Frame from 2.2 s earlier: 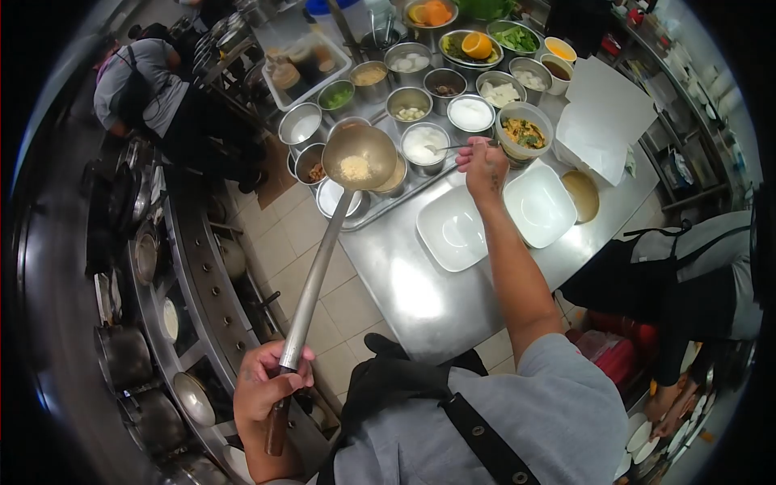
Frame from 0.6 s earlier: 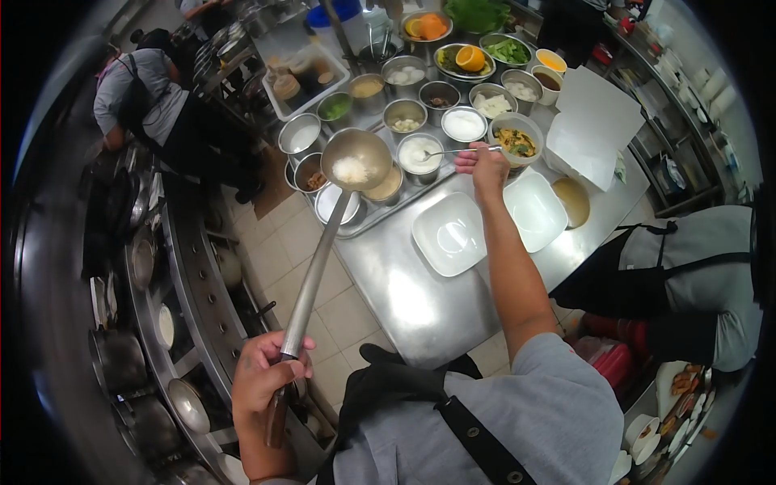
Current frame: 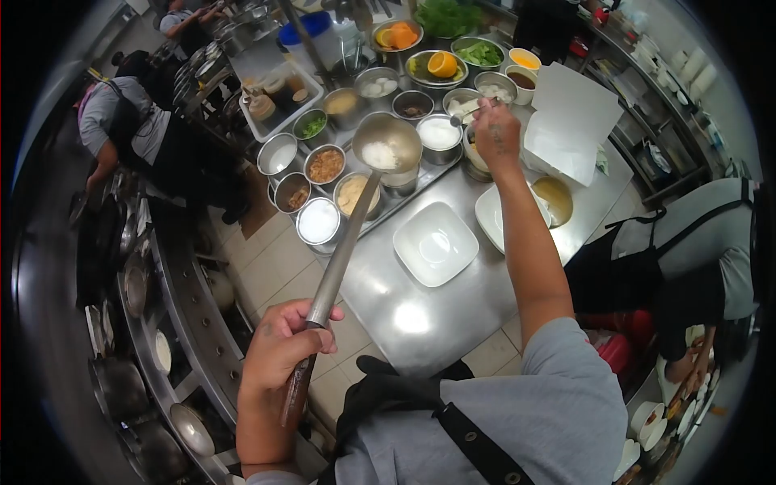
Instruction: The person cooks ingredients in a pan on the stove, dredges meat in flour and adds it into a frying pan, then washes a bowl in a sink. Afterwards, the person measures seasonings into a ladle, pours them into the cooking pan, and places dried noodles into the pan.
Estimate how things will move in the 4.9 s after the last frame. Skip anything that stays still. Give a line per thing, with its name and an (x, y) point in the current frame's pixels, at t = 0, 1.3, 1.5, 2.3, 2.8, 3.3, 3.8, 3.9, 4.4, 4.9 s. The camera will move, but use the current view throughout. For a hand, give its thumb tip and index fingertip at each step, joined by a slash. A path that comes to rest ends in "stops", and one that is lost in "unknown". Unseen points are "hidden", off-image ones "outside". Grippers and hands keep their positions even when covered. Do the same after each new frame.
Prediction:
long metal ladle with wooden handle: (347, 242) (366, 213) (360, 217) (337, 235) (227, 373) (222, 460) outside outside outside (158, 415)
small metal spoon: (468, 114) (468, 105) (460, 126) (456, 98) hidden hidden hidden hidden hidden hidden
left hand: (325, 336)/(338, 315) (343, 299)/(356, 281) unknown
right hand: (483, 99)/(479, 106) (478, 97)/(476, 103) (482, 104)/(475, 111) (458, 62)/(452, 69) (418, 140)/(426, 132) (283, 310)/(291, 301) outside outside outside (168, 282)/(170, 251)

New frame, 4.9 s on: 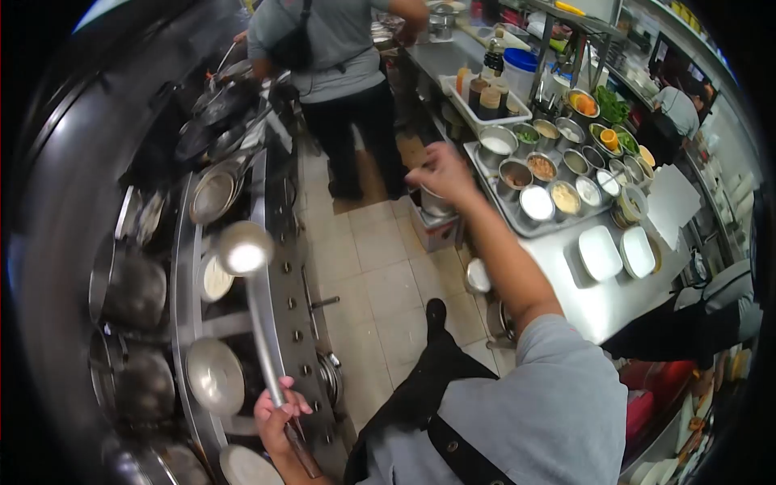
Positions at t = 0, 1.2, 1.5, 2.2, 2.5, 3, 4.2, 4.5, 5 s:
long metal ladle with wooden handle: (263, 333) (392, 101) (381, 105) (361, 107) (353, 112) (366, 111) (407, 86) (387, 97) (360, 114)
squeeze bottle of brown sauce: (477, 93) (486, 98) (477, 103) (452, 100) (446, 103) (447, 98) (475, 88) (476, 77) hidden
left hand: (286, 405)/(287, 379) (376, 124)/(389, 124) (361, 124)/(374, 128) (341, 127)/(356, 128) (338, 129)/(353, 131) (353, 127)/(365, 129) (384, 98)/(399, 106) (360, 111)/(377, 117) (337, 129)/(350, 134)
right hand: (410, 173)/(428, 148) (459, 90)/(459, 85) (451, 98)/(453, 97) (437, 92)/(439, 89) (431, 98)/(433, 96) (436, 94)/(437, 91) (478, 93)/(478, 78) (477, 79)/(491, 73) (467, 81)/(473, 77)

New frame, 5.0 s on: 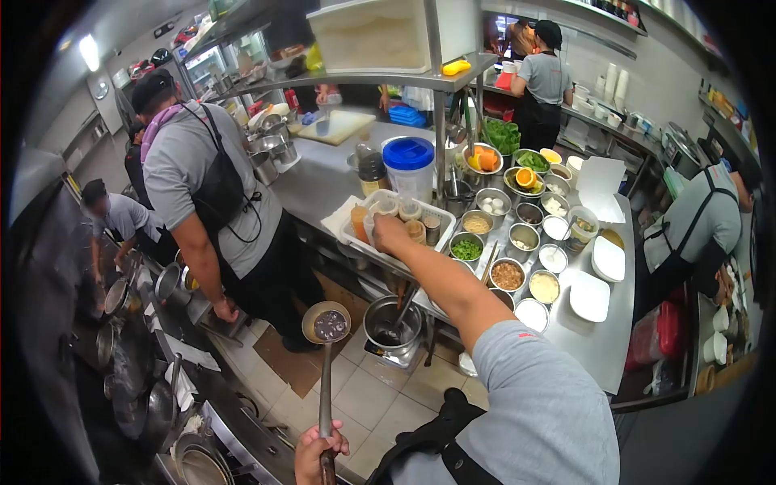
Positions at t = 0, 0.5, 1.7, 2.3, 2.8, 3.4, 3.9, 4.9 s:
long metal ladle with wooden handle: (326, 394) (313, 393) (371, 400) outside hidden hidden hidden hidden
squeeze bottle of dark soy sauce: (386, 213) (329, 235) (364, 288) (392, 242) hidden hidden hidden hidden
left hand: (328, 438)/(338, 423) (325, 447)/(332, 427) (391, 442)/(393, 420) outside unknown
right hand: (377, 232)/(380, 222) (336, 262)/(331, 218) (378, 283)/(362, 272) (381, 230)/(373, 206) (337, 355)/(326, 336) unknown

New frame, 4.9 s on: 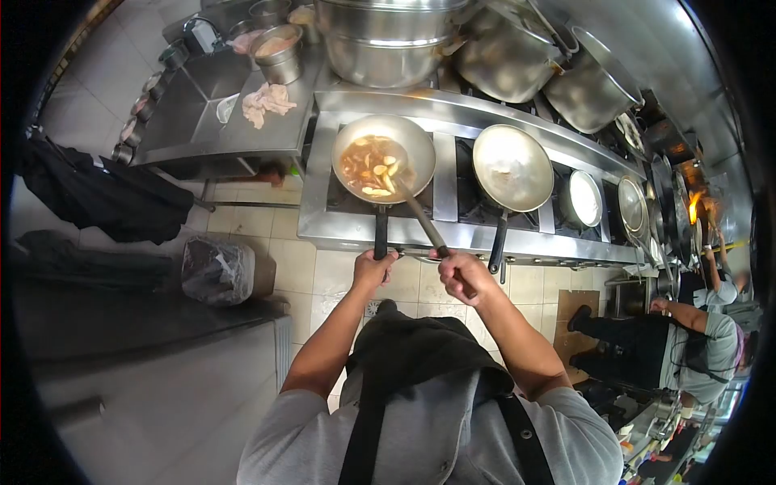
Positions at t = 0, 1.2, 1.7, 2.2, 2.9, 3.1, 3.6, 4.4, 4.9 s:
long metal ladle with wooden handle: (421, 216) (429, 207) (437, 199) (562, 67) hidden hidden hidden hidden hidden
left hand: (396, 250)/(389, 257) (378, 276)/(376, 280) (354, 251)/(351, 248) (383, 257)/(368, 258) (352, 223)/(348, 218) (449, 228)/(444, 221) (646, 412)/(642, 411) unknown
right hand: (446, 260)/(438, 254) (460, 274)/(452, 269) (485, 271)/(487, 260) (568, 109)/(558, 103) (539, 40)/(551, 39) (588, 209)/(589, 192) (622, 471)/(629, 466) unknown

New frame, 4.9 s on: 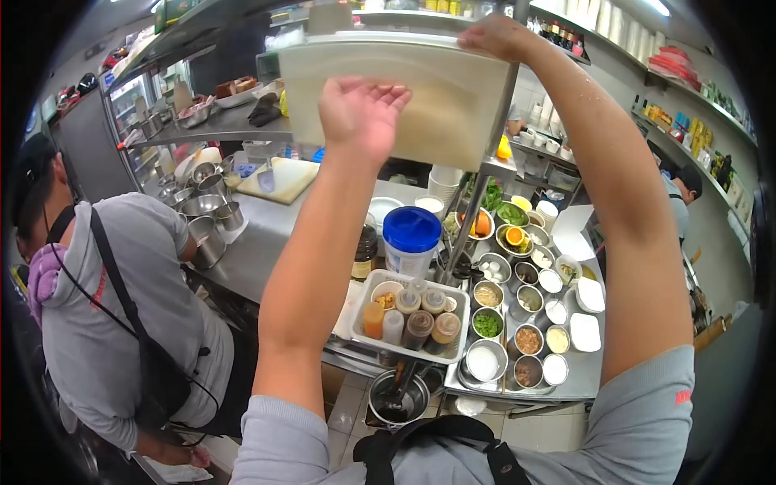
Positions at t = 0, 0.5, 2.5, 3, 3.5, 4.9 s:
large translucent plastic bin: (398, 103) (358, 121) (389, 124) (389, 124) hidden hidden
left hand: (355, 73)/(377, 74) (327, 189)/(332, 173) unknown
right hand: (459, 40)/(465, 36) (382, 92)/(373, 82) unknown

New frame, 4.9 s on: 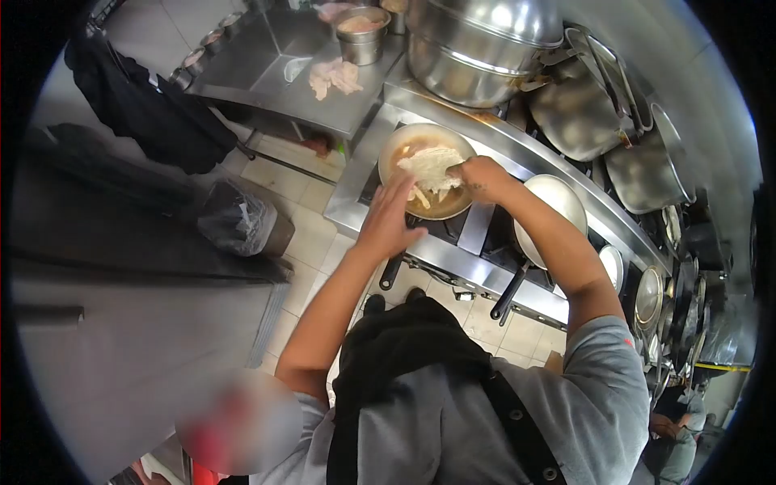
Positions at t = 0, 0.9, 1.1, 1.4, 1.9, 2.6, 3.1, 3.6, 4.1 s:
block of dried noodles: (433, 167) (430, 157) (430, 159) (434, 150) (439, 151) (429, 150) (427, 153) stops
left hand: (421, 225)/(412, 176) (397, 186)/(374, 166) (398, 245)/(386, 246) (401, 252)/(399, 264) stops
right hand: (466, 187)/(455, 174) (461, 173)/(443, 162) (460, 171)/(442, 164) (459, 147)/(447, 139) (461, 123)/(461, 101) (454, 126)/(447, 118) (453, 133)/(442, 124) (448, 139)/(434, 127) (445, 143)/(436, 130)

